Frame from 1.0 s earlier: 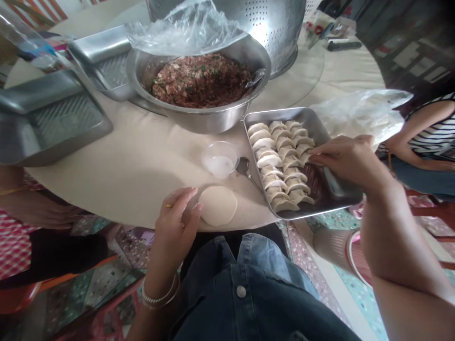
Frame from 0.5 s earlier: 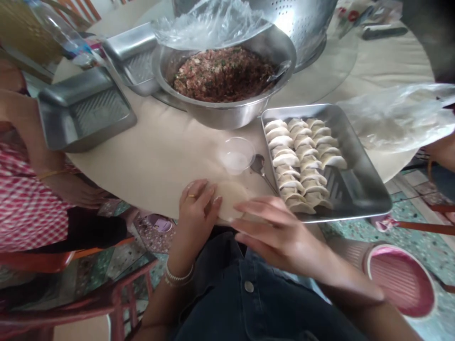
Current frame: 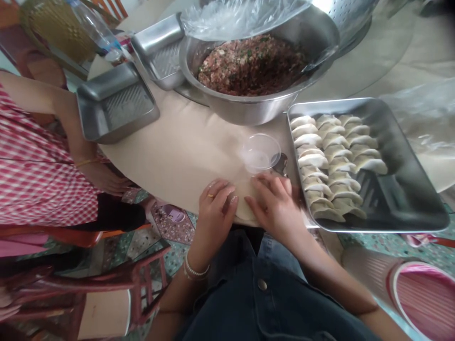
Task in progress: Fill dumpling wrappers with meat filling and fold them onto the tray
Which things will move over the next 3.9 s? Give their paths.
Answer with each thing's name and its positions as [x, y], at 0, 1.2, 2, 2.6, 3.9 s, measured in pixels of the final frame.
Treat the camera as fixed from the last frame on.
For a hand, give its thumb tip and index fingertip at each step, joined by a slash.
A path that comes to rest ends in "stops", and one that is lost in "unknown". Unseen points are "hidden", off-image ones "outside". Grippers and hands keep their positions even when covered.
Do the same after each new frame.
round dumpling wrapper / dumpling: [242, 201] [246, 198] [252, 209] [234, 196] [213, 196]
long metal spoon: [314, 64] [314, 64] [314, 64] [297, 49] [270, 42]
left hand: [235, 198]/[236, 189] [230, 198]/[232, 183] [242, 209]/[260, 193] [212, 189]/[229, 182] [192, 179]/[201, 180]
right hand: [249, 198]/[251, 181] [256, 182]/[254, 185] unknown

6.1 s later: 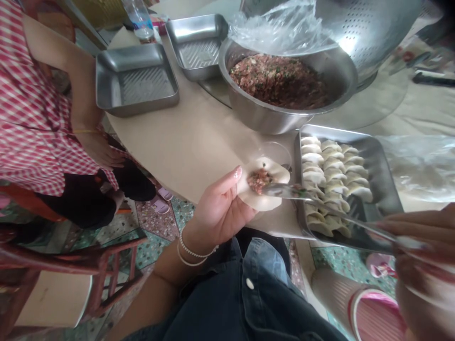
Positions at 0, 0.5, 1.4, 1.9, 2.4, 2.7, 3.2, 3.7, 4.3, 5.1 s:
round dumpling wrapper / dumpling: [262, 184] [268, 200] [228, 184] [242, 185] [233, 184] [242, 186] [236, 188] [248, 195] [239, 191] [239, 190]
left hand: [242, 167]/[271, 166] [244, 178]/[277, 175] [209, 174]/[227, 158] [222, 172]/[246, 161] [213, 173]/[234, 160] [222, 171]/[247, 160] [214, 174]/[242, 169] [226, 177]/[256, 173] [213, 174]/[249, 172] [208, 170]/[254, 164]

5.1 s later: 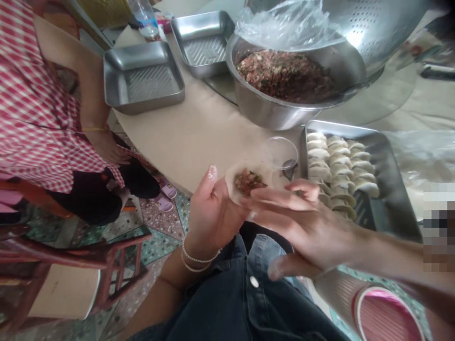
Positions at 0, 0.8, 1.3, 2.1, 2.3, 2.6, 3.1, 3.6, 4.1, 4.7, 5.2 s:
round dumpling wrapper / dumpling: [247, 183] [266, 202] [274, 201] [283, 192] [281, 192] [277, 199] [280, 194] [272, 196] [272, 193] [261, 212] [265, 196]
left hand: [217, 164]/[263, 157] [236, 175]/[281, 178] [249, 180]/[286, 179] [246, 189]/[276, 166] [252, 201]/[279, 172] [260, 201]/[287, 188] [286, 225]/[281, 177] [292, 230]/[269, 171] [285, 221]/[283, 178] [281, 216]/[284, 192] [246, 190]/[259, 181]

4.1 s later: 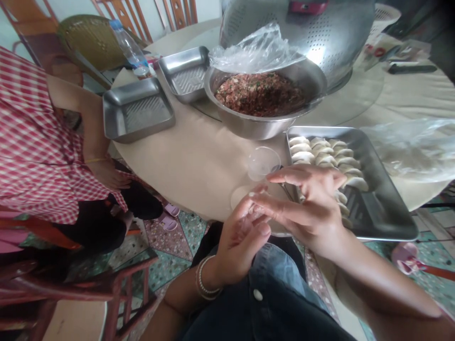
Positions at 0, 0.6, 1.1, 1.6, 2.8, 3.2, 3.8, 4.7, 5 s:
round dumpling wrapper / dumpling: [255, 202] [248, 221] [248, 205] [256, 211] [258, 212] [258, 219] [258, 225] [271, 240] [363, 185]
left hand: [270, 227]/[260, 187] [268, 222]/[269, 199] [231, 201]/[241, 193] [252, 210]/[256, 205] [248, 209]/[251, 190] [245, 206]/[271, 200] [234, 200]/[274, 202] [260, 206]/[299, 210] [243, 197]/[268, 190]
right hand: [265, 204]/[257, 198] [257, 228]/[251, 211] [251, 261]/[261, 182] [234, 261]/[255, 192] [258, 224]/[261, 200] [266, 222]/[264, 210] [261, 241]/[267, 207] [281, 243]/[270, 232] [364, 198]/[361, 187]

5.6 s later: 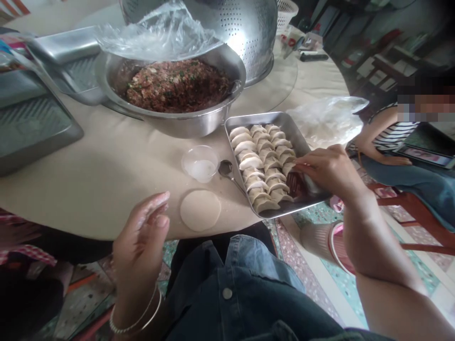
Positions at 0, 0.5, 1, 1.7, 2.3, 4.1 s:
round dumpling wrapper: [200, 209] [202, 210] [197, 212] [197, 214] [196, 214] [159, 208]
long metal spoon: [235, 88] [235, 88] [235, 88] [235, 88] [235, 88] [203, 40]
left hand: [167, 214]/[166, 196] [191, 209]/[190, 197] [185, 206]/[188, 206] [187, 213]/[189, 206] [186, 214]/[191, 209] [144, 201]/[155, 197]
right hand: [295, 165]/[294, 165] [265, 226]/[256, 220] [209, 209]/[199, 193] [202, 204]/[198, 199] [200, 200]/[202, 199] [200, 9]/[214, 38]

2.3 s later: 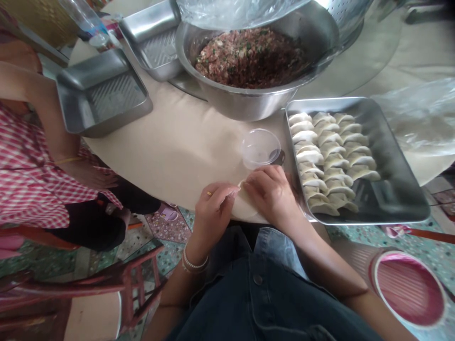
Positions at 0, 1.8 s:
round dumpling wrapper: [242, 197] [215, 182]
long metal spoon: [317, 63] outside
left hand: [233, 195]/[238, 190] [203, 174]/[210, 172]
right hand: [247, 184]/[248, 184] outside

